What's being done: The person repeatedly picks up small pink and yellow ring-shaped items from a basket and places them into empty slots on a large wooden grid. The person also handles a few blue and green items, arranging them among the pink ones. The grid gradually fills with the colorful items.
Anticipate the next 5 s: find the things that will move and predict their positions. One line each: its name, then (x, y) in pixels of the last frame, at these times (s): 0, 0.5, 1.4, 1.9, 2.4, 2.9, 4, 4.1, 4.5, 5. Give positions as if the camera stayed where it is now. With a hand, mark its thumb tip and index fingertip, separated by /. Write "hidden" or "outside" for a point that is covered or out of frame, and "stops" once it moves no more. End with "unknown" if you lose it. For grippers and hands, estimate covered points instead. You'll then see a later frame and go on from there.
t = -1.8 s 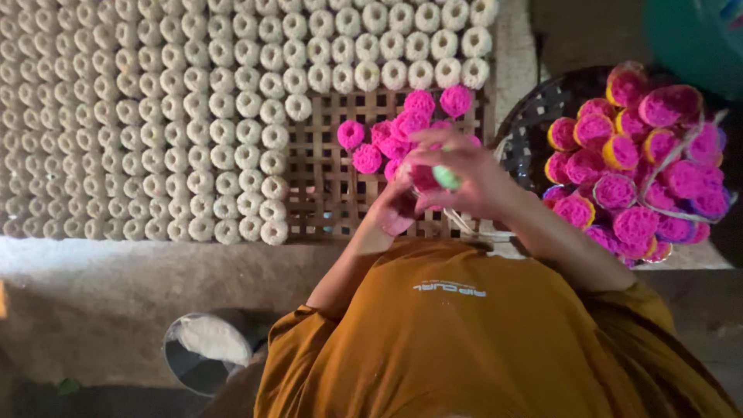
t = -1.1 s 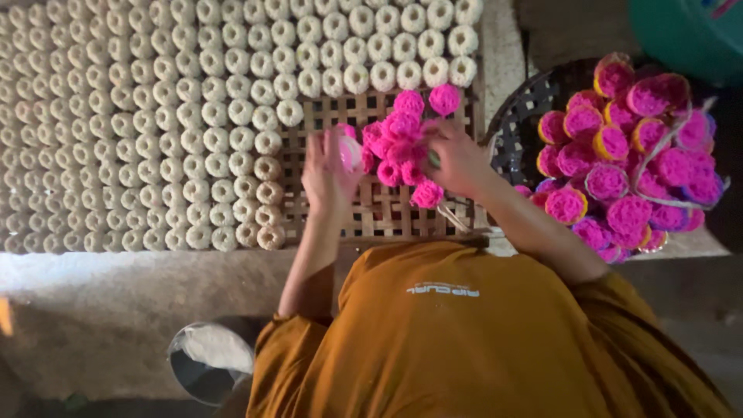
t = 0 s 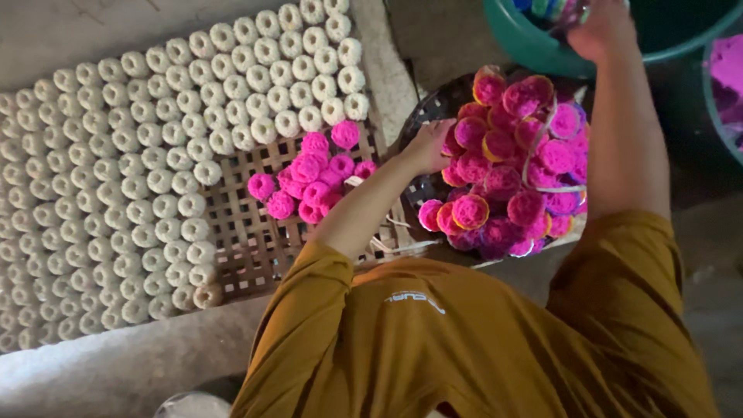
stack of pink and green plastic molds: (567, 12) outside outside outside hidden hidden hidden hidden hidden hidden
stack of yellow plastic molds: hidden (385, 149) (256, 205) (280, 189) (284, 204) (282, 204) (304, 210) (329, 208) (328, 197) (275, 221)
left hand: (460, 154)/(458, 110) (396, 170)/(386, 131) (275, 210)/(248, 176) (295, 199)/(277, 166) (292, 209)/(280, 178) (299, 205)/(286, 177) (302, 212)/(306, 187) (317, 205)/(331, 183) (333, 204)/(335, 181) (290, 221)/(280, 208)
right hand: (573, 22)/outside (401, 145)/(392, 131) (405, 139)/(412, 113) (407, 164)/(419, 120) (341, 207)/(337, 160) (332, 223)/(331, 170) (451, 148)/(454, 135) (416, 168)/(415, 147) (350, 211)/(344, 193) (407, 130)/(408, 116)

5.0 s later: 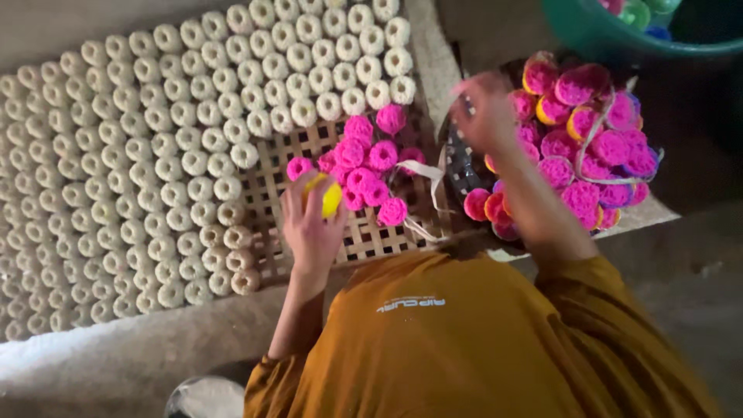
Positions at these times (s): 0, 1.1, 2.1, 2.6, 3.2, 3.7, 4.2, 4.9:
stack of yellow plastic molds: (326, 196) (358, 196) (372, 194) (346, 233) (371, 195) (372, 187) (322, 184) (331, 168)
left hand: (339, 197)/(333, 182) (368, 200)/(358, 178) (384, 199)/(378, 176) (373, 209)/(354, 202) (375, 193)/(371, 171) (380, 185)/(381, 170) (343, 187)/(309, 162) (361, 172)/(315, 142)
right hand: (456, 110)/(458, 95) (425, 194)/(418, 152) (393, 202)/(393, 187) (410, 178)/(404, 159) (397, 213)/(399, 150) (398, 201)/(394, 188) (459, 125)/(463, 101) (497, 106)/(506, 70)

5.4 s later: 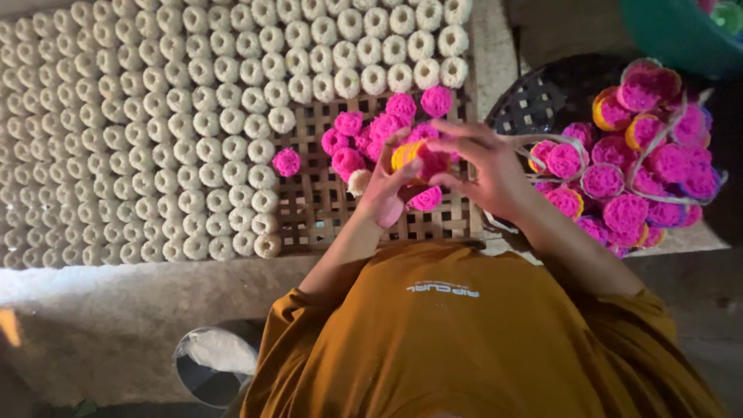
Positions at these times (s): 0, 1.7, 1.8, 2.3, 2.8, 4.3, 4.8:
pink ring cracker: (287, 161) (309, 145) (317, 147) (296, 153) (305, 154) (309, 160) (309, 160)
pink ring cracker: (348, 123) (348, 123) (330, 153) (308, 134) (303, 141) (320, 142) (329, 138)
pink ring cracker: hidden hidden hidden hidden hidden (446, 138) (389, 121)
left hand: (418, 166)/(408, 132) (309, 134)/(303, 122) (317, 140)/(309, 128) (335, 158)/(330, 137) (325, 135)/(320, 128) (360, 118)/(357, 109) (353, 111)/(352, 107)
right hand: (429, 185)/(426, 142) (423, 97)/(408, 87) (376, 120)/(363, 118) (366, 110)/(368, 93) (356, 110)/(361, 99) (446, 148)/(451, 126) (402, 115)/(405, 100)

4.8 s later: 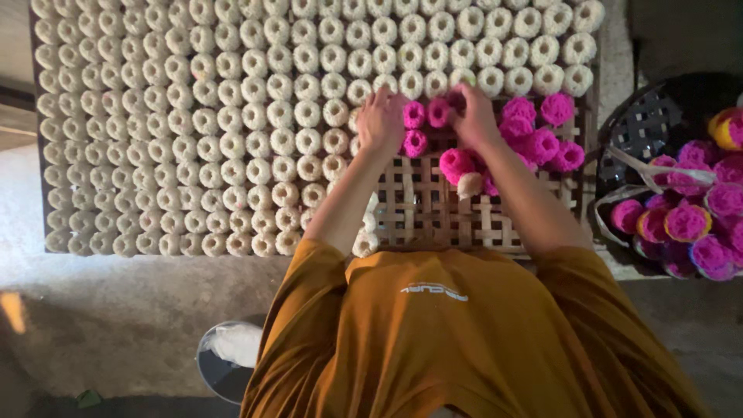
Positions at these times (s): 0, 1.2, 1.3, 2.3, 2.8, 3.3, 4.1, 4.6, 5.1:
pink ring cracker: (413, 115) (385, 89) stops
pink ring cracker: (440, 111) (451, 60) stops
pink ring cracker: hidden (465, 91) (468, 89) (448, 66) stops
pink ring cracker: hidden hidden hidden hidden hidden (459, 61) (504, 69) (514, 58) (501, 44)
pink ring cracker: hidden hidden hidden hidden hidden hidden (493, 95) (479, 84) (479, 84)
pink ring cracker: hidden (410, 131) hidden hidden hidden (387, 117) stops
left hand: (400, 102)/(399, 99) (444, 147)/(448, 121) (442, 139)/(436, 116) (424, 116)/(420, 114) (432, 108)/(435, 105) (442, 102)/(445, 92) (456, 104)/(449, 91) (454, 106)/(456, 101) (457, 142)/(461, 120)
right hand: (448, 108)/(453, 92) (463, 99)/(472, 82) (465, 99)/(472, 85) (458, 115)/(469, 102) (484, 104)/(497, 87) (470, 93)/(474, 83) (492, 95)/(504, 82) (491, 107)/(495, 100) (492, 147)/(497, 117)

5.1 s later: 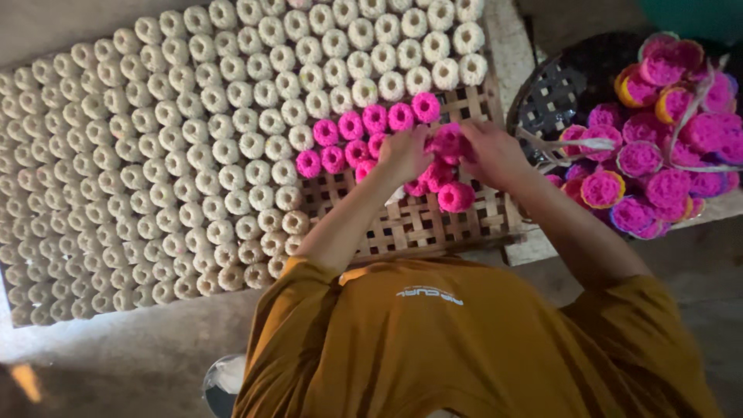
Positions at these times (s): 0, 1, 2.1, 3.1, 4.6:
pink ring cracker: (442, 142) (444, 99) (519, 89) stops
pink ring cracker: (462, 144) (470, 94) (547, 81) stops
pink ring cracker: hidden hidden (455, 135) (413, 155) (416, 160)
left hand: (428, 157)/(429, 134) (450, 100)/(436, 90) (380, 176)/(383, 158) (378, 177)/(372, 167) (381, 172)/(369, 158)
right hand: (462, 160)/(462, 131) (468, 92)/(482, 74) (461, 132)/(469, 120) (420, 152)/(423, 137) (411, 201)/(402, 176)

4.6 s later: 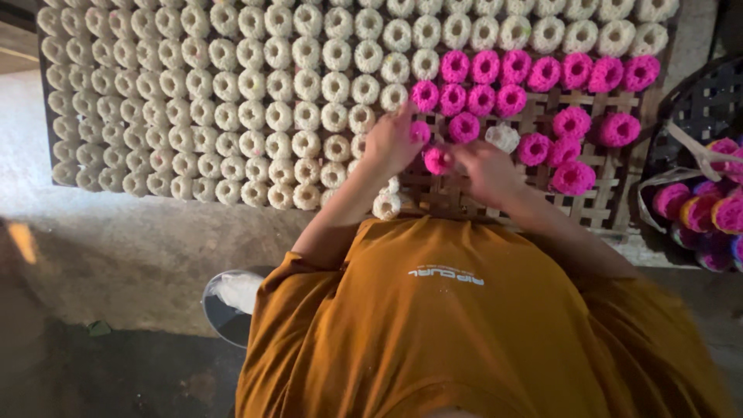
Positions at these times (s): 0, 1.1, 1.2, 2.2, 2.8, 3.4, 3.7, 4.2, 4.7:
white ring cracker: (502, 139) (502, 139) (502, 139) (502, 139) (502, 139) (502, 139) (502, 139) (458, 149) (441, 152)
pink ring cracker: (418, 132) (420, 127) (419, 128) hidden (420, 121) (422, 120) (424, 119) (418, 115) (418, 115)
pink ring cracker: (438, 160) (447, 130) (447, 128) (448, 121) (422, 163) (420, 167) (420, 167) (424, 168) (417, 151)
pink ring cracker: (463, 128) hidden hidden (500, 114) (452, 115) (449, 121) stops
left hand: (421, 133)/(412, 115) (416, 128)/(407, 115) (414, 126)/(406, 115) (445, 120)/(439, 100) (427, 169)/(427, 152) (419, 118)/(411, 101) (422, 114)/(414, 102) (422, 158)/(419, 144) (415, 145)/(406, 132)
right hand: (446, 170)/(443, 141) (453, 123)/(460, 114) (454, 122)/(460, 113) (509, 111)/(517, 106) (452, 117)/(464, 102) (455, 119)/(463, 107) (450, 118)/(461, 108) (489, 146)/(504, 129) (442, 149)/(455, 142)

